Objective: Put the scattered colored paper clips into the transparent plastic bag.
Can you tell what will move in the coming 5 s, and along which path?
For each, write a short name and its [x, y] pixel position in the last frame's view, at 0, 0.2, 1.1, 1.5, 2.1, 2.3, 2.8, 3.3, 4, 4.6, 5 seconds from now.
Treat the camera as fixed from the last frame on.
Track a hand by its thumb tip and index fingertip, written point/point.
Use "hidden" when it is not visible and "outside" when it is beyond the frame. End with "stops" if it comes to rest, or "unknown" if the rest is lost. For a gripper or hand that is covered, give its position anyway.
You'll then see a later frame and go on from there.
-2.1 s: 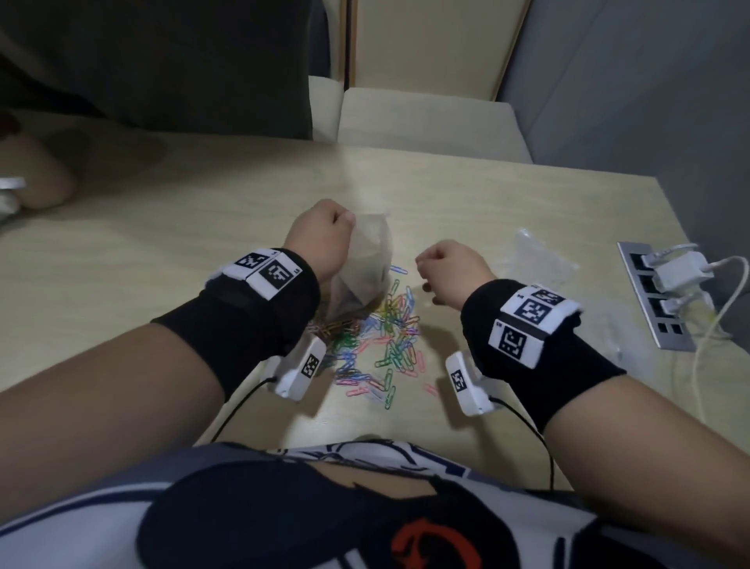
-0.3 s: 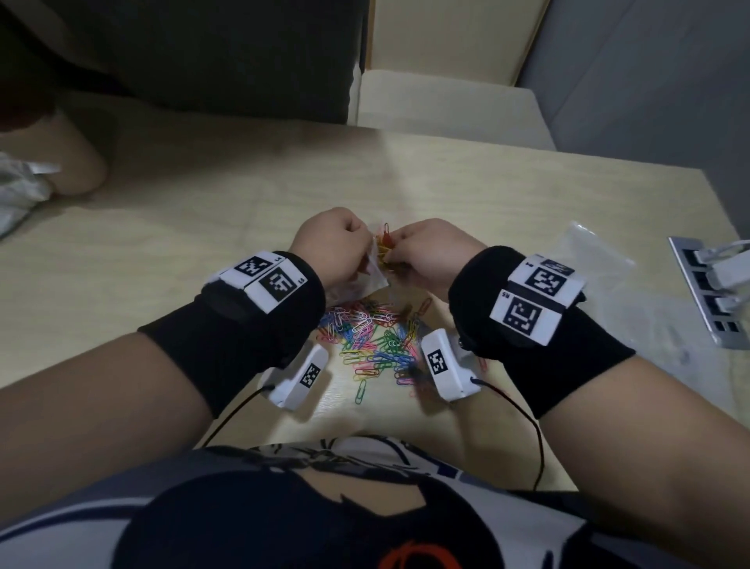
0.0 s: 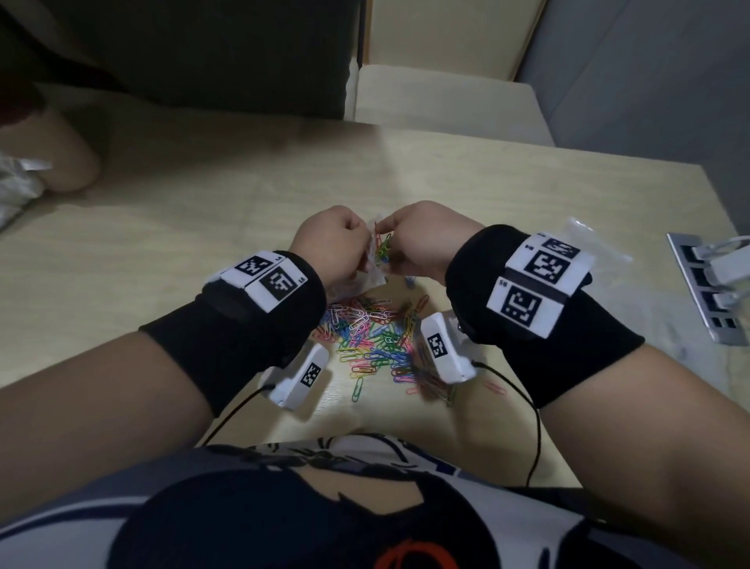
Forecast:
transparent plastic bag: [367, 265] [364, 260] [294, 225] [284, 222] [320, 229] [344, 246] [366, 260] [361, 268] [358, 265] [362, 265] [360, 272]
pile of colored paper clips: [375, 338] [375, 338] [375, 338] [342, 331] [365, 347] [384, 344] [384, 344] [384, 344] [375, 342] [381, 344] [381, 344]
bunch of colored paper clips: hidden hidden hidden hidden hidden [376, 299] [407, 232] [382, 249] hidden hidden hidden
bunch of colored paper clips: hidden hidden hidden hidden hidden hidden hidden hidden hidden [416, 264] [378, 252]
left hand: [360, 228]/[368, 237] [358, 225]/[367, 234] [255, 183]/[267, 188] [244, 179]/[259, 187] [293, 191]/[305, 199] [335, 205]/[342, 214] [361, 221]/[367, 231] [355, 224]/[366, 230] [352, 219]/[358, 230] [353, 220]/[361, 232] [357, 223]/[366, 234]
right hand: [385, 230]/[373, 232] [390, 234]/[377, 232] [399, 249]/[388, 236] [323, 279]/[324, 258] [366, 302]/[357, 297] [385, 297]/[376, 290] [399, 230]/[398, 226] [380, 230]/[376, 229] [385, 341]/[401, 305] [411, 275]/[413, 265] [382, 239]/[383, 233]

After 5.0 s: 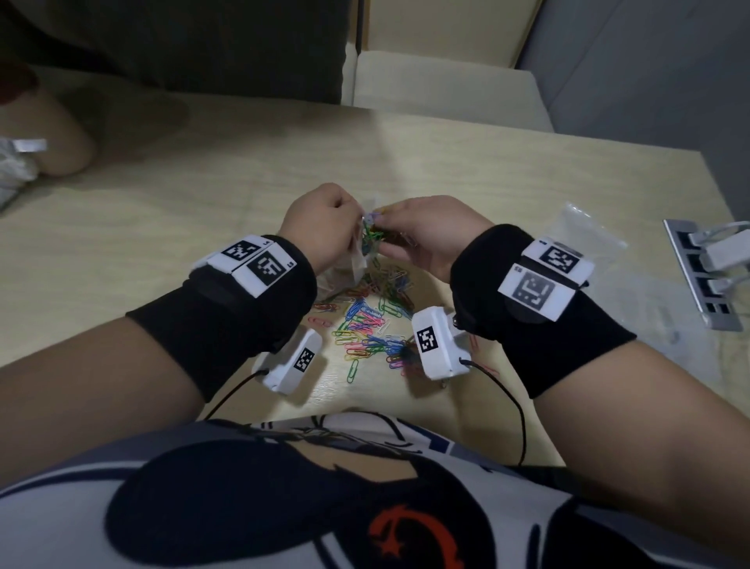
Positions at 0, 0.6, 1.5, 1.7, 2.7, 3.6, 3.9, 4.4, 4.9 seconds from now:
transparent plastic bag: [354, 253] [351, 253] [331, 235] [333, 238] [363, 255] stops
pile of colored paper clips: [373, 323] [373, 323] [355, 320] [354, 322] [372, 327] [388, 331] [378, 324] [382, 323] [361, 324]
left hand: [351, 204]/[360, 215] [347, 201]/[357, 211] [307, 182]/[319, 192] [317, 187]/[329, 196] [367, 201]/[369, 215] [361, 205]/[366, 218] stops
right hand: [375, 219]/[376, 214] [377, 201]/[365, 194] [351, 298]/[367, 264] [359, 309]/[365, 281] [386, 212]/[389, 209] [422, 391]/[462, 333] [411, 343]/[432, 309] [430, 358]/[441, 331] [376, 345]/[386, 301]

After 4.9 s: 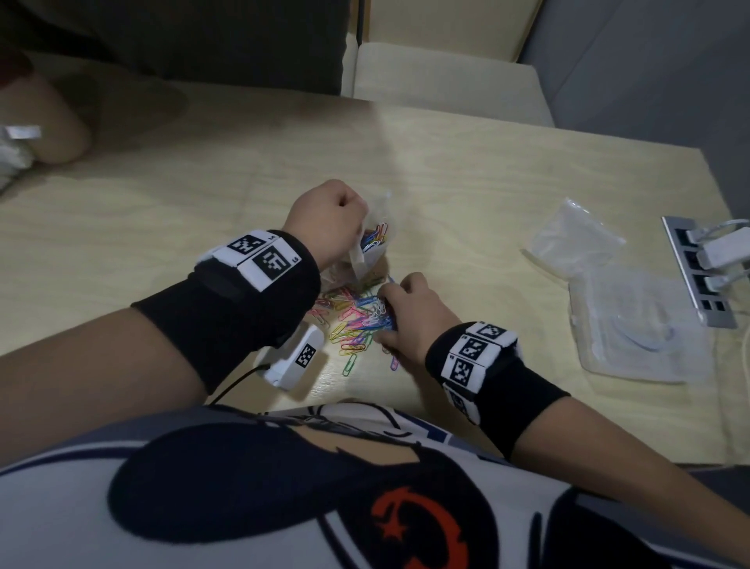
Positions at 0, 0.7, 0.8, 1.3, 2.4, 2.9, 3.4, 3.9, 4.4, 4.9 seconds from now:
transparent plastic bag: [366, 246] [366, 246] [365, 250] [362, 247] [345, 234] [351, 240] [344, 235] [319, 218] [310, 209] [320, 222]
pile of colored paper clips: [359, 317] [363, 314] [363, 314] [363, 314] [363, 314] [363, 314] [363, 314] [363, 314] [351, 304] [368, 304]
bunch of colored paper clips: hidden [413, 219] [397, 218] [374, 233] hidden hidden hidden hidden hidden hidden
bunch of colored paper clips: hidden hidden hidden hidden [375, 294] [387, 206] [350, 213] hidden hidden hidden
left hand: [358, 198]/[362, 211] [357, 197]/[361, 211] [362, 198]/[365, 212] [356, 198]/[359, 213] [330, 181]/[335, 194] [344, 188]/[345, 203] [329, 185]/[336, 197] [291, 166]/[304, 174] [283, 161]/[296, 168] [297, 169]/[309, 178]
right hand: [373, 338]/[384, 294] [404, 214]/[409, 214] [391, 204]/[396, 208] [378, 212]/[374, 215] [385, 299]/[381, 293] [386, 210]/[389, 205] [362, 198]/[355, 195] [405, 191]/[399, 188] [374, 256]/[362, 245] [318, 356]/[304, 307]

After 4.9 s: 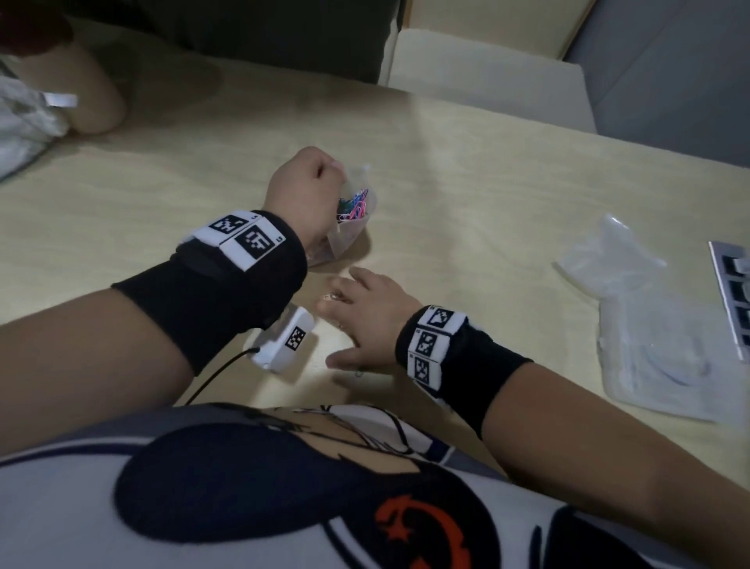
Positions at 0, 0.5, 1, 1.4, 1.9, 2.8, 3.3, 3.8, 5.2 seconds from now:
transparent plastic bag: [348, 217] [364, 228] [382, 240] [405, 263] [405, 261] [391, 252] [381, 241] stops
pile of colored paper clips: [389, 306] [413, 309] [403, 327] [426, 347] [426, 347] [426, 347] [407, 319] [403, 320] [386, 312]
left hand: [330, 160]/[341, 170] [350, 171]/[358, 183] [375, 183]/[379, 196] [412, 205]/[412, 223] [406, 199]/[407, 221] [384, 190]/[389, 206] [367, 179]/[374, 190] [380, 189]/[386, 200] [375, 185]/[382, 199]
right hand: [333, 352]/[323, 301] [361, 378]/[356, 353] [404, 340]/[401, 299] [439, 316]/[427, 311] [464, 226]/[469, 219] [438, 217]/[433, 213] [404, 374]/[438, 317] [408, 346]/[416, 304] [431, 252]/[431, 247]

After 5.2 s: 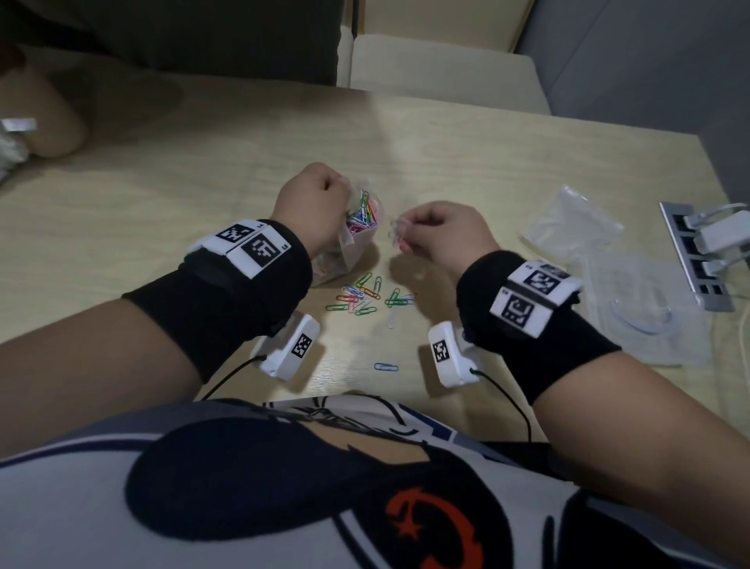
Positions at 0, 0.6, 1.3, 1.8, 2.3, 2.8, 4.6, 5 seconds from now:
transparent plastic bag: [354, 232] [344, 234] [339, 227] [346, 229] [382, 238] [395, 245] [380, 247] [364, 247]
bunch of colored paper clips: [400, 233] [358, 207] hidden hidden hidden hidden hidden hidden
bunch of colored paper clips: hidden hidden hidden [362, 319] [399, 310] [453, 234] hidden hidden
left hand: [339, 176]/[347, 189] [333, 173]/[341, 184] [324, 167]/[335, 176] [330, 169]/[342, 183] [379, 175]/[383, 190] [388, 183]/[388, 199] [374, 188]/[380, 202] [355, 187]/[362, 200]
right hand: [399, 234]/[398, 230] [371, 189]/[349, 181] [347, 301]/[362, 274] [367, 355]/[362, 326] [404, 327]/[399, 326] [444, 226]/[444, 221] [443, 342]/[454, 339] [444, 308]/[442, 287]

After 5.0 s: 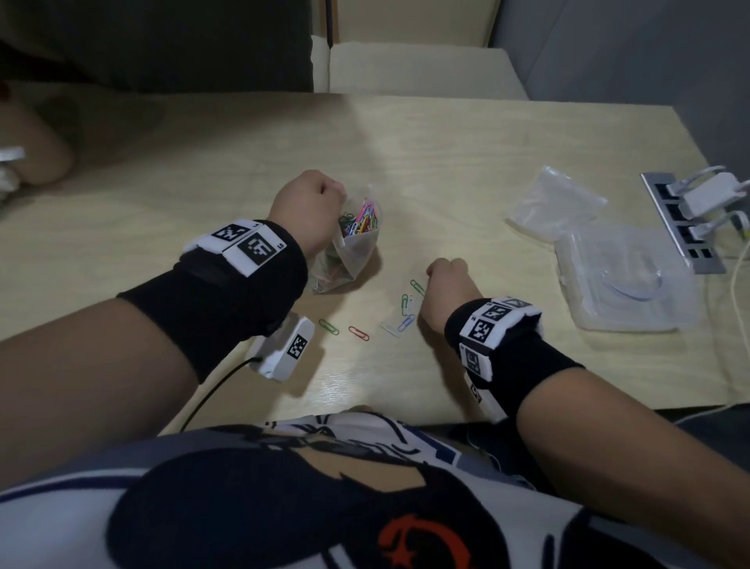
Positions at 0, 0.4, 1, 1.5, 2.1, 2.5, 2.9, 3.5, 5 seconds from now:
transparent plastic bag: [350, 239] [348, 236] [349, 239] [349, 241] [345, 239] [335, 237] [334, 239] [333, 241] [343, 240]
left hand: [336, 181]/[344, 193] [331, 178]/[340, 190] [335, 180]/[346, 191] [336, 183]/[343, 200] [329, 177]/[338, 192] [319, 177]/[324, 191] [320, 180]/[325, 197] [321, 180]/[327, 196] [328, 182]/[337, 201]
right hand: [437, 294]/[433, 274] [385, 339]/[384, 306] [393, 319]/[386, 318] [381, 214]/[381, 205] [408, 304]/[416, 311] [354, 322]/[352, 307] [361, 331]/[350, 325] [346, 310]/[336, 316] [395, 227]/[394, 231]

